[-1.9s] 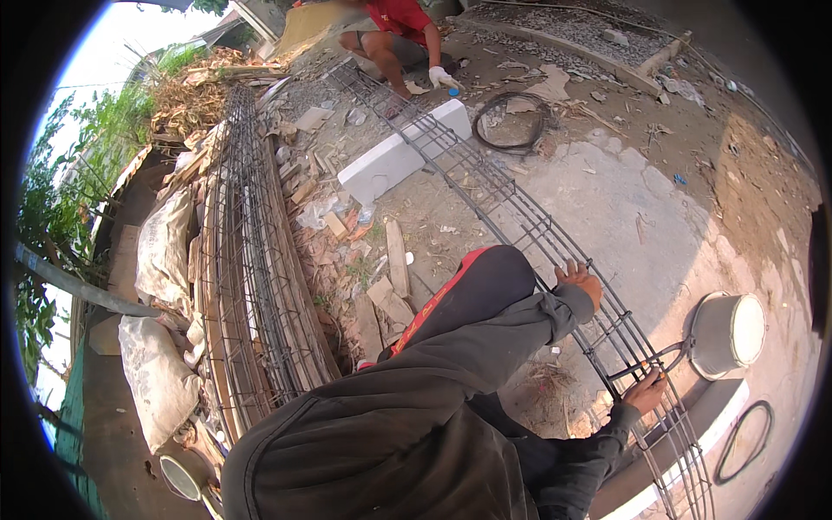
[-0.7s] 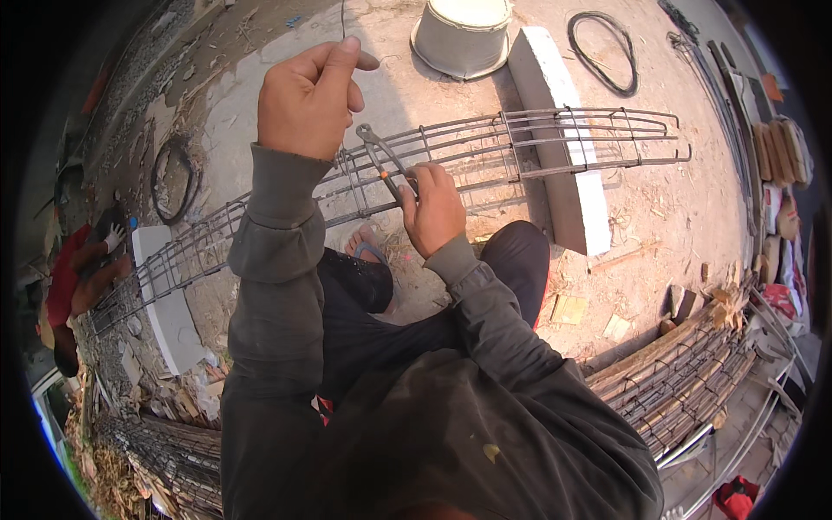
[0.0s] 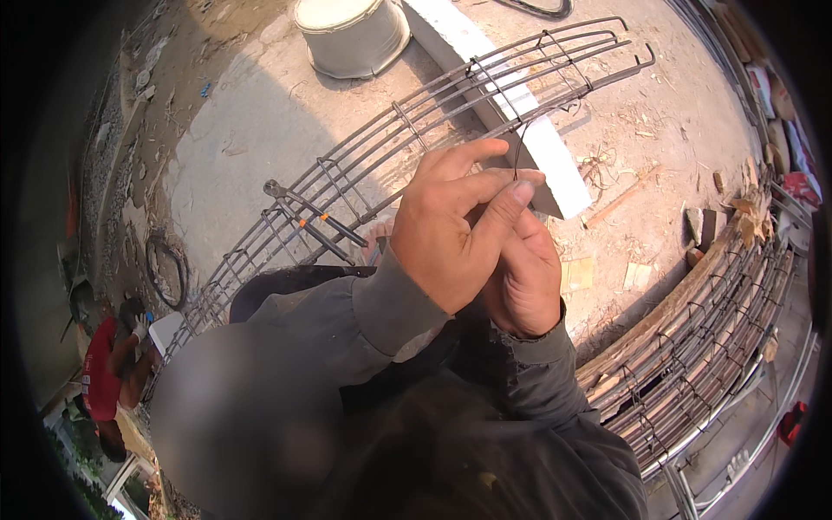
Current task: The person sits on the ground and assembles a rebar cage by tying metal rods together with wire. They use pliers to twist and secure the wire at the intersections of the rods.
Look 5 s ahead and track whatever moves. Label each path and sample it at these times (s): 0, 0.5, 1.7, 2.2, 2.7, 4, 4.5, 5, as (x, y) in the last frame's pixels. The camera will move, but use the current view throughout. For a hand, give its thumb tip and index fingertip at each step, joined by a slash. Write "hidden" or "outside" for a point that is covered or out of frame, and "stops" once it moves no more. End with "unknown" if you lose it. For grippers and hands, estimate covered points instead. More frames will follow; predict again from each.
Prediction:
short piece of tie wire: (517, 156) (513, 211) (438, 177) (445, 166) stops
left hand: (524, 192)/(526, 177) (504, 173)/(494, 170) (429, 156)/(423, 156) (439, 172)/(432, 168) (437, 159)/(430, 160) (443, 178)/(440, 171) (444, 183)/(442, 173) (439, 160)/(434, 163)
right hand: (506, 205)/(470, 180) (542, 238)/(538, 223) (461, 198)/(449, 187) (461, 164)/(465, 162) (472, 178)/(481, 177) (456, 166)/(447, 151) (460, 183)/(457, 160) (457, 189)/(467, 188)

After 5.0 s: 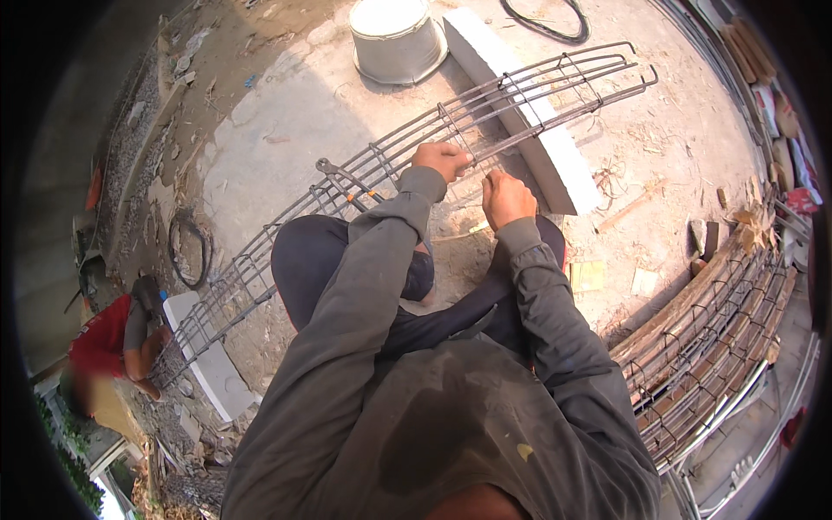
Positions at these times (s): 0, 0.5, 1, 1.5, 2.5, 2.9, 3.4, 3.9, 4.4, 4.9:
pliers with black and orange handles: (348, 186) (348, 186) (348, 186) (348, 186) (518, 158) (528, 174) (518, 179) (500, 201) (514, 183) (516, 190)
short piece of tie wire: (478, 166) (484, 159) (480, 155) (469, 153) (482, 147) (488, 157) (482, 160) stops
left hand: (470, 158)/(466, 161) (476, 159)/(468, 162) (472, 159)/(464, 162) (466, 139)/(452, 135) (339, 5)/(333, 3) outside/(354, 4) (359, 3)/(357, 2) (382, 16)/(377, 15) (364, 10)/(365, 17) (320, 13)/(326, 7)
right hand: (486, 183)/(494, 184) (498, 161)/(500, 166) (494, 153)/(497, 156) (508, 159)/(511, 163) (555, 177)/(550, 176) (564, 198)/(556, 187) (535, 205)/(539, 178) (493, 222)/(508, 219) (535, 211)/(541, 195) (532, 216)/(544, 188)

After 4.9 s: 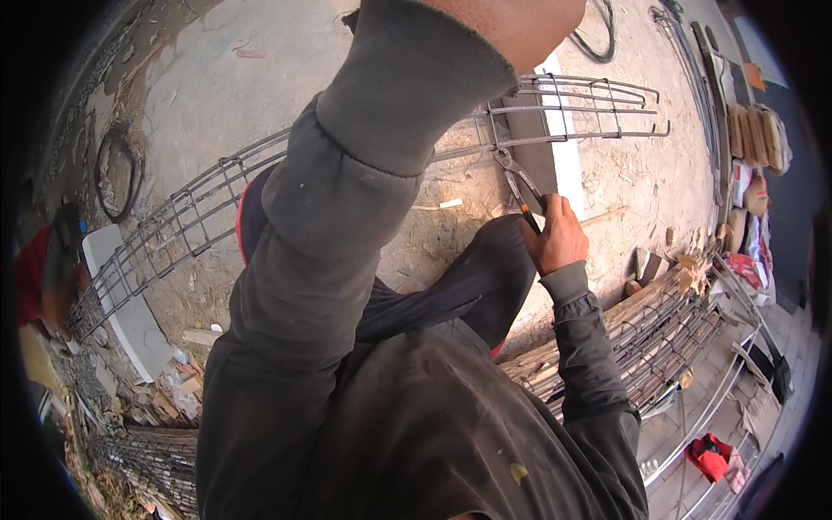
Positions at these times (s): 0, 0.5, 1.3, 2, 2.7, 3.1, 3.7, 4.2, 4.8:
pliers with black and orange handles: (521, 188) (511, 197) (513, 188) (527, 178) (510, 109) stops
coil of black tie wire: (594, 30) (594, 30) (594, 30) (594, 30) (594, 30) (594, 30) (594, 30) outside outside
left hand: outside outside (643, 9)/outside outside unknown
right hand: (529, 219)/(549, 195) (511, 212)/(510, 224) (514, 218)/(528, 199) (517, 199)/(526, 176) (402, 205)/(401, 197) (563, 99)/(554, 93) (576, 40)/(585, 33) (525, 48)/(538, 42) (600, 19)/(604, 20)

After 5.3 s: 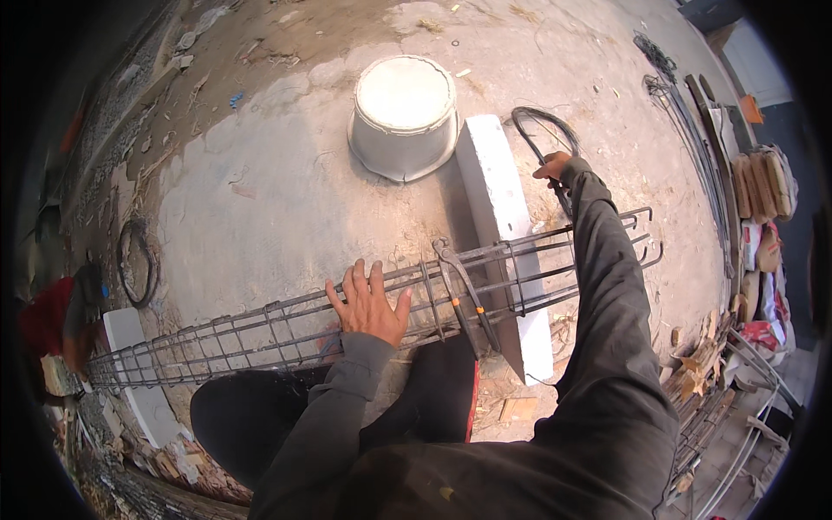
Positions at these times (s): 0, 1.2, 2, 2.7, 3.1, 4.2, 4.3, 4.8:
coil of black tie wire: (549, 153) (579, 133) hidden outside (638, 509) (628, 442) (623, 423) (637, 430)
long strand of tie wire: hidden hidden hidden (206, 17) (190, 203) (314, 515) (285, 486) hidden
right hand: (534, 176)/(542, 171) (584, 82)/(576, 89) (736, 480)/(704, 456) outside outside (688, 425)/(682, 417) (671, 410)/(663, 404) (623, 405)/(623, 400)

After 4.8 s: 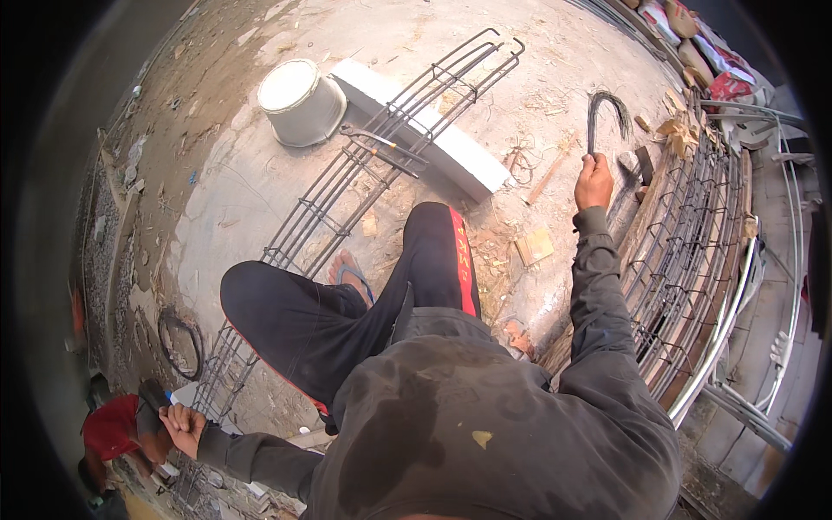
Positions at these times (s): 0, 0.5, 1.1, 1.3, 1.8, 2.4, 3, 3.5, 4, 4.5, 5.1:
coil of black tie wire: (611, 156) (553, 196) (496, 205) stops
long strand of tie wire: hidden hidden (210, 349) (199, 296) (247, 322) (260, 262) (247, 263) (237, 281) (253, 265) (249, 262) (229, 274)
left hand: (159, 415)/(161, 411) (172, 429)/(171, 419) (208, 372)/(210, 355) (204, 326)/(209, 306) (227, 337)/(237, 326) (290, 270)/(287, 268) (234, 294)/(240, 264) (229, 294)/(249, 289) (252, 285)/(272, 284) (249, 281)/(277, 280) (232, 293)/(247, 279)
right hand: (588, 155)/(589, 156) (525, 195)/(528, 197) (452, 195)/(474, 169) (347, 256)/(367, 222) (292, 323)/(301, 339) (230, 215)/(224, 222) (264, 301)/(304, 321) (260, 287)/(253, 268) (247, 250)/(256, 252) (246, 247)/(245, 247) (235, 270)/(223, 249)

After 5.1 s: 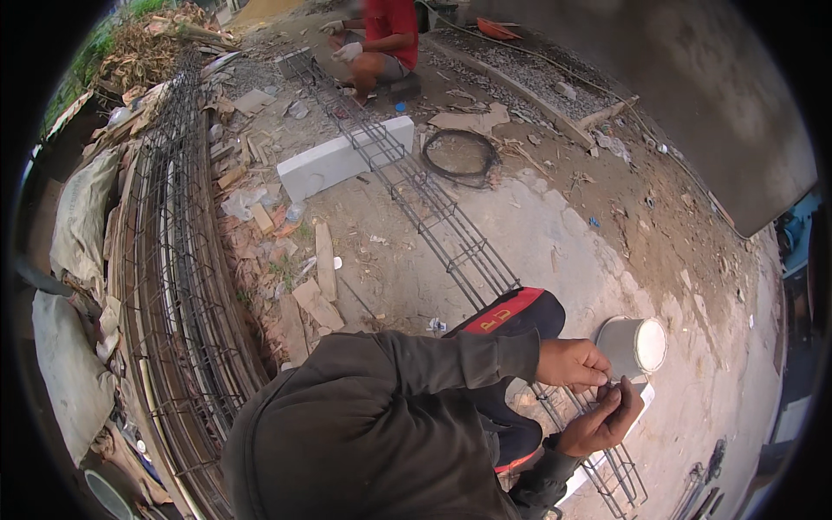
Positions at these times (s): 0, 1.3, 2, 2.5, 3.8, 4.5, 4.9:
long strand of tie wire: (614, 381) (616, 356) (585, 349) (509, 295) (571, 334) (588, 332) (544, 287)
left hand: (604, 381)/(603, 391) (616, 311)/(618, 327) (618, 300)/(619, 315) (494, 157)/(500, 161) (573, 324)/(565, 350) (608, 300)/(584, 327) (559, 237)/(542, 261)
right hand: (618, 394)/(627, 379) (604, 389)/(603, 385) (566, 383)/(550, 390) (518, 437)/(505, 444) (541, 404)/(539, 399) (546, 419)/(534, 419) (517, 435)/(502, 434)

